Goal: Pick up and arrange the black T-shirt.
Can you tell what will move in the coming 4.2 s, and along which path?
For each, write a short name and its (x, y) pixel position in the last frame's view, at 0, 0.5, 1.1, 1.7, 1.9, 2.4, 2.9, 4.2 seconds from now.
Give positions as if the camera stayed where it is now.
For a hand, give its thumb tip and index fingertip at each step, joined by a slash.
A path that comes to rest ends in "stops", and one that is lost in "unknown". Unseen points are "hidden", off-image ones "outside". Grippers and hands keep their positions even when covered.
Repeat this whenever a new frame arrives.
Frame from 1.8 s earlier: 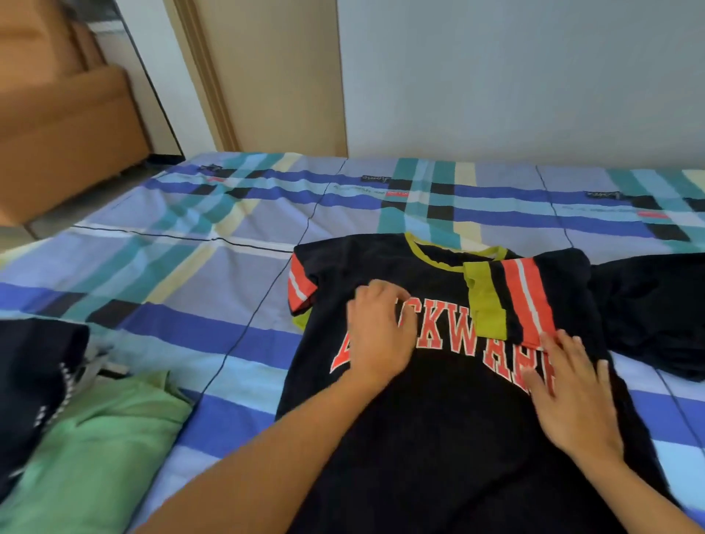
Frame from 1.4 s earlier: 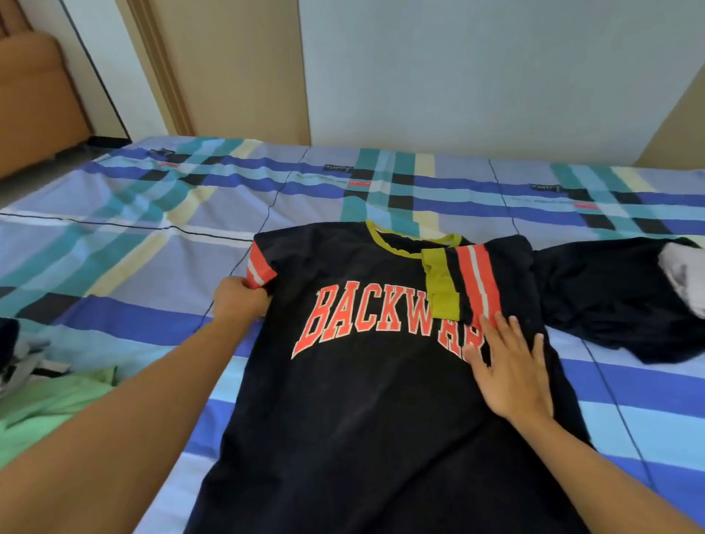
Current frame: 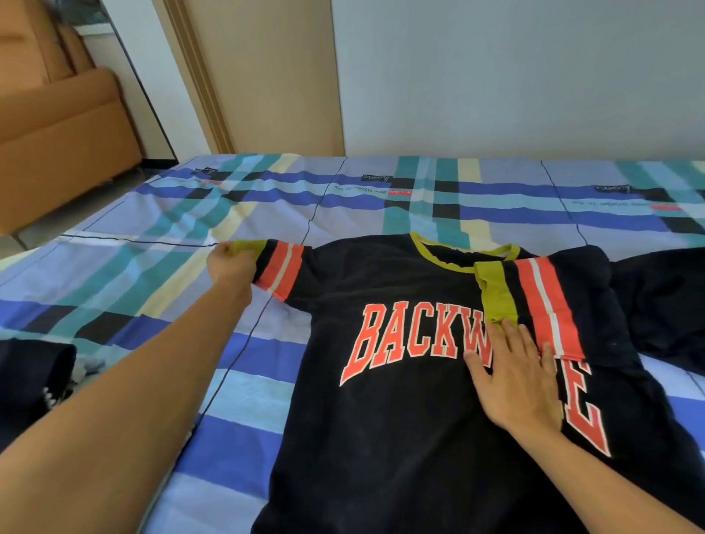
black T-shirt with red print: (452, 396) (464, 397) (465, 381) (467, 411) (477, 520) outside outside outside
left hand: (250, 255)/(247, 249) (450, 314)/(431, 319) (421, 285)/(426, 246) (434, 274)/(410, 267) (422, 289)/(402, 276) outside outside outside
right hand: (471, 347)/(496, 318) (489, 341)/(508, 313) (529, 292)/(521, 240) (547, 312)/(544, 312) (582, 350)/(612, 346) outside outside outside

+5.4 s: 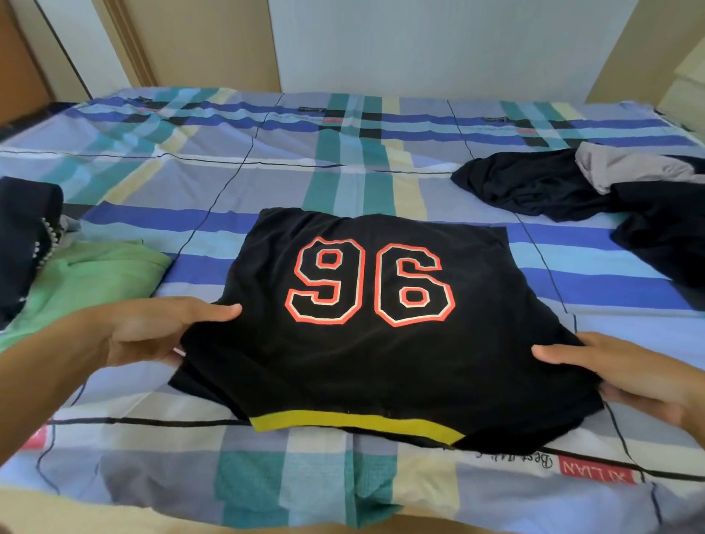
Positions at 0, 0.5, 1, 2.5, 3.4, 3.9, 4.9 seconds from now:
black T-shirt with red print: (374, 325) (378, 321) (379, 352) (379, 352) (401, 371) (418, 374) (277, 369)
right hand: (534, 357)/(519, 352) (562, 325)/(533, 325) (542, 326)/(557, 322) (493, 397)/(526, 397) (531, 351)/(538, 333) (507, 329)/(506, 286) (298, 377)/(309, 318)

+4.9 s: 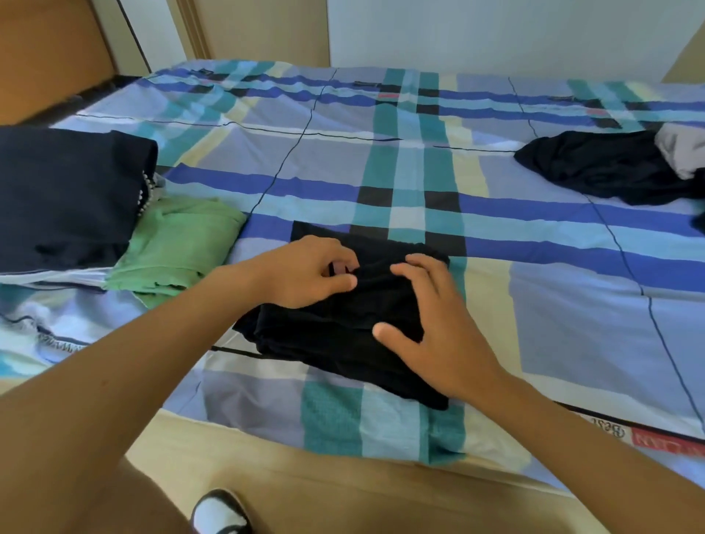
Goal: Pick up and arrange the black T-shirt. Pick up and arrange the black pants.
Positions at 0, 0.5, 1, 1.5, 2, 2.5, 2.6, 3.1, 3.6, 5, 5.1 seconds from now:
black T-shirt with red print: (352, 319) (359, 307) (350, 311) (371, 312) (345, 229) (241, 264) (253, 262) (239, 278) (209, 248) stops
left hand: (353, 281)/(356, 280) (356, 271)/(367, 259) (268, 302)/(298, 286) (317, 284)/(310, 266) (246, 201)/(220, 175) (145, 225)/(124, 231) (177, 216)/(144, 181) (228, 264)/(150, 206) (319, 174)/(299, 148) (511, 210)/(504, 193) (506, 206)/(497, 188)
right hand: (378, 325)/(387, 273) (411, 372)/(414, 383) (415, 309)/(421, 302) (401, 321)/(411, 279) (352, 192)/(314, 158) (183, 200)/(196, 196) (171, 183)/(187, 171) (172, 207)/(181, 176) (347, 175)/(351, 142) (565, 204)/(569, 181) (545, 204)/(544, 183)

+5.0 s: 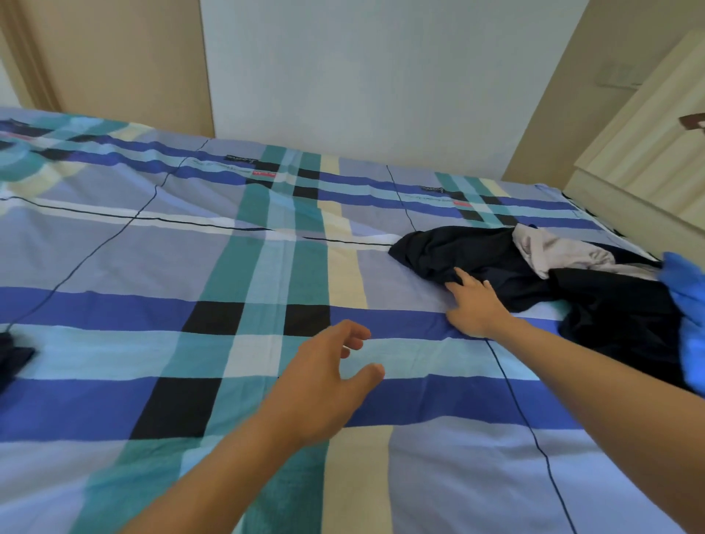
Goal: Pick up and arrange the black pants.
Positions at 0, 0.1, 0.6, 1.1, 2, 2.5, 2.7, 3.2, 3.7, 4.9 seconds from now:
black pants: (474, 262) (466, 266) (360, 341) (413, 404) outside (410, 495) (420, 467) (454, 235) hidden hidden
left hand: (380, 357)/(372, 328) (373, 352)/(364, 320) (263, 395)/(253, 337) (403, 471)/(330, 304) (268, 289)/(327, 324) (345, 364)/(331, 278) (336, 454)/(339, 305) outside unknown
right hand: (445, 310)/(446, 282) (425, 316)/(422, 288) (289, 516)/(255, 455) (383, 421)/(377, 414) (327, 500)/(347, 361) (435, 318)/(452, 272) (494, 302)/(449, 242) outside unknown

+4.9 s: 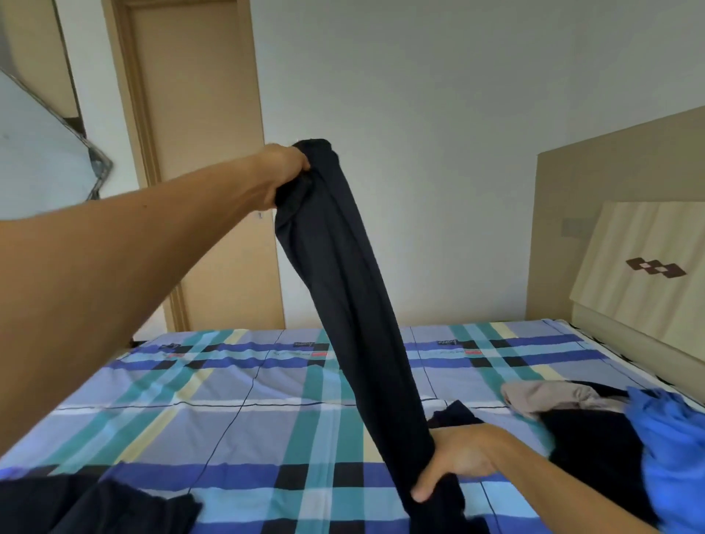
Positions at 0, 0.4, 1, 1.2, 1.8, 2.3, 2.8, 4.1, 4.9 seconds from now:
black pants: (363, 330) (390, 385) outside outside outside (316, 501) outside outside outside
right hand: (422, 500)/(394, 475) (514, 404)/(504, 394) outside outside outside (457, 424)/(466, 393) outside outside outside

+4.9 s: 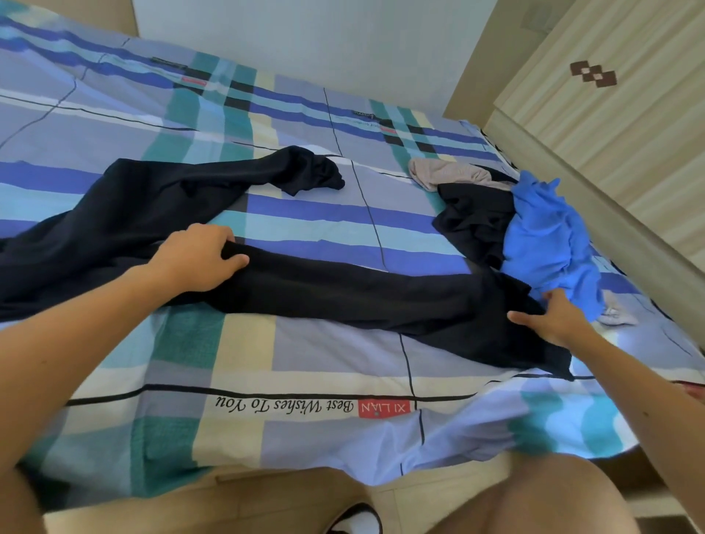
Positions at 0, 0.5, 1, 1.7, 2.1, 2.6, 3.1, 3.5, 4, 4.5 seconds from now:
black pants: (237, 281) (243, 268) (218, 282) (338, 226) (330, 310) (330, 311) (274, 294) (194, 286) (124, 278) (175, 292)
left hand: (246, 255)/(230, 245) (244, 229)/(229, 236) (247, 263)/(238, 258) (283, 198)/(289, 196) (304, 321)/(314, 326) (328, 278)/(291, 276) (308, 263)/(318, 238) (156, 272)/(175, 271) (97, 304)/(109, 233) (200, 276)/(202, 261)
right hand: (510, 317)/(543, 305) (574, 271)/(583, 287) (544, 259)/(550, 288) (626, 234)/(625, 213) (575, 327)/(573, 328) (535, 302)/(551, 280) (578, 319)/(588, 295) (367, 314)/(367, 303) (277, 269)/(279, 284) (279, 293)/(287, 292)

